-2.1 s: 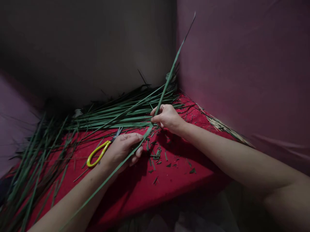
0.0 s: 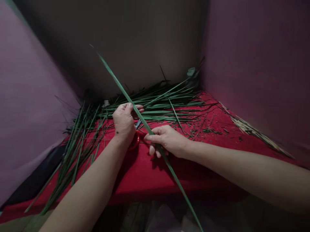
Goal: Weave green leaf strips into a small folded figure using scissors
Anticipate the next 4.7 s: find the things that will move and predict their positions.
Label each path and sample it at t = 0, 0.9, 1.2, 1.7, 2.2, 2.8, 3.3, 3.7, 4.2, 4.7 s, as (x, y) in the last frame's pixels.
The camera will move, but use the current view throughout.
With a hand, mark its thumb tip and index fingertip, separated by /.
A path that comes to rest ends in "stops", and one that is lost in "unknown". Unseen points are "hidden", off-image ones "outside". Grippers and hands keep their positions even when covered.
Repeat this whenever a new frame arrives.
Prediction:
scissors with yellow and red handles: (136, 134) (136, 134) (136, 134) (136, 134) (136, 134) (136, 134) (123, 135) (131, 152) (128, 157) (124, 142)
long green leaf strip: (144, 124) (126, 106) (149, 120) (171, 100) (173, 103) (180, 81) (163, 81) (142, 102) (139, 117) (153, 97)
left hand: (133, 104)/(136, 106) (132, 108)/(129, 110) (145, 114)/(142, 115) (159, 118)/(165, 123) (165, 131)/(159, 135) (139, 128)/(137, 129) (124, 146)/(121, 147) (145, 161)/(145, 156) (145, 161)/(143, 165) unknown
right hand: (147, 141)/(149, 144) (158, 136)/(155, 138) (158, 134)/(154, 137) (166, 106)/(164, 105) (165, 114)/(167, 118) (163, 95)/(168, 99) (145, 92)/(149, 95) (140, 101)/(142, 101) (131, 123)/(133, 123) (141, 129)/(144, 129)

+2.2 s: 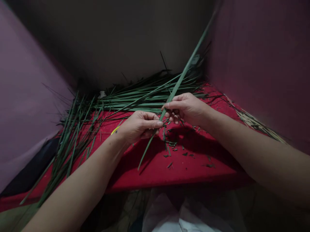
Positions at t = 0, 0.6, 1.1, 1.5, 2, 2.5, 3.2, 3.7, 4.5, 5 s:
scissors with yellow and red handles: (115, 131) (115, 131) (118, 128) (123, 148) (119, 154) (116, 136) (113, 117) stops
long green leaf strip: (174, 92) (184, 65) (164, 64) (138, 90) (135, 109) (151, 86) (146, 72) (138, 62) (131, 87) (129, 87)
left hand: (165, 124)/(158, 128) (136, 120)/(133, 122) (120, 139)/(117, 141) (142, 157)/(142, 151) (142, 156)/(140, 160) unknown
right hand: (164, 105)/(167, 110) (163, 82)/(168, 86) (141, 79)/(147, 82) (136, 90)/(138, 90) (125, 115)/(128, 115) (138, 121)/(141, 121) (156, 119)/(160, 122) (157, 119)/(161, 120) (158, 115)/(157, 120) (158, 120)/(162, 122)

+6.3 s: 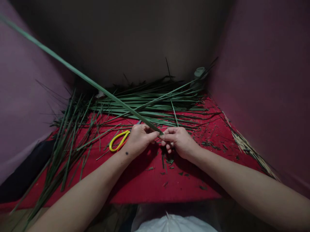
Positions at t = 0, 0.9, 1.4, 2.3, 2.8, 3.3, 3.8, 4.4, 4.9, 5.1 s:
long green leaf strip: (102, 89) (111, 106) (98, 100) (115, 95) (112, 104) (131, 104) (152, 109) (169, 104) (180, 88) (192, 87)
left hand: (158, 134)/(157, 137) (132, 115)/(132, 121) (106, 105)/(106, 107) (158, 135)/(156, 137) (152, 127)/(149, 129) (158, 132)/(157, 129) (165, 137)/(158, 138) (162, 145)/(159, 147) (165, 148)/(159, 151) (165, 148)/(160, 151)
right hand: (160, 137)/(163, 138) (159, 143)/(162, 143) (159, 145)/(163, 146) (159, 140)/(162, 141) (159, 141)/(163, 142) (160, 139)/(158, 145) (159, 145)/(160, 147) (162, 141)/(160, 141) (167, 132)/(167, 133) (169, 129)/(168, 128)

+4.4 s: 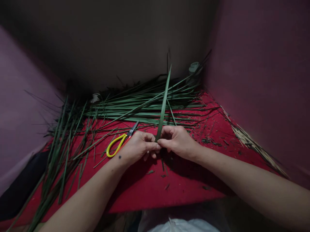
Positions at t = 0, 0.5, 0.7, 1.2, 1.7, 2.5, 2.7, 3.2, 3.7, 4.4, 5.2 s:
long green leaf strip: (164, 103) (174, 85) (186, 83) (184, 99) (205, 90) (211, 85) (201, 89) (192, 95) (176, 115) (159, 136) (145, 126)
left hand: (160, 146)/(157, 149) (164, 149)/(157, 153) (164, 149)/(159, 153) (162, 141)/(159, 145) (162, 142)/(159, 145) (161, 140)/(156, 146) (162, 140)/(159, 146) (162, 140)/(158, 147) (162, 141)/(156, 148) (161, 140)/(155, 145) (149, 128)/(146, 131)
right hand: (160, 142)/(158, 142) (165, 132)/(164, 133) (166, 129)/(165, 128) (163, 136)/(163, 133) (162, 139)/(162, 137) (165, 134)/(165, 129) (163, 137)/(163, 132) (165, 134)/(164, 127) (168, 128)/(168, 121) (169, 126)/(170, 120) (191, 104)/(194, 99)

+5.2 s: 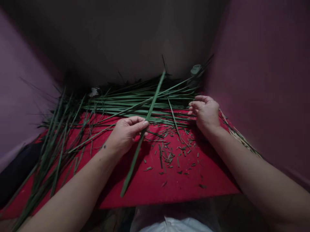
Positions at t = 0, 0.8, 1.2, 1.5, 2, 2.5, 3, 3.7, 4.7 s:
long green leaf strip: (146, 122) (146, 115) (143, 107) (131, 100) (139, 106) (135, 99) (126, 108) (95, 95) (88, 122)
left hand: (150, 124)/(146, 127) (156, 128)/(151, 134) (155, 129)/(151, 134) (148, 123)/(144, 127) (153, 127)/(148, 132) (159, 134)/(156, 137) (148, 122)/(145, 123) (160, 131)/(159, 134) (160, 131)/(157, 134)
right hand: (192, 105)/(195, 99) (155, 144)/(160, 145) (156, 145)/(159, 145) (156, 148)/(160, 148) (157, 146)/(160, 146) (159, 140)/(160, 140) (162, 134)/(162, 136) stops

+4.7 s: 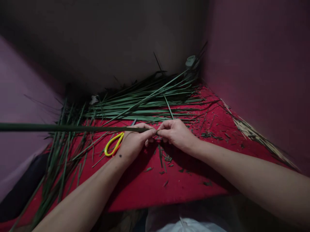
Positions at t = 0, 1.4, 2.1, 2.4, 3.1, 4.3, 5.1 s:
long green leaf strip: (77, 128) (140, 118) (164, 114) stops
left hand: (155, 129)/(153, 134) (154, 123)/(156, 125) (160, 122)/(162, 122) (160, 121)/(163, 116) (159, 124)/(162, 117) (160, 124)/(163, 119) (162, 125)/(162, 115)
right hand: (159, 133)/(158, 136) (176, 99)/(179, 99) (172, 106)/(177, 106) (169, 112)/(175, 112) (168, 114)/(173, 112) (166, 115)/(169, 116) (166, 116)/(168, 116)

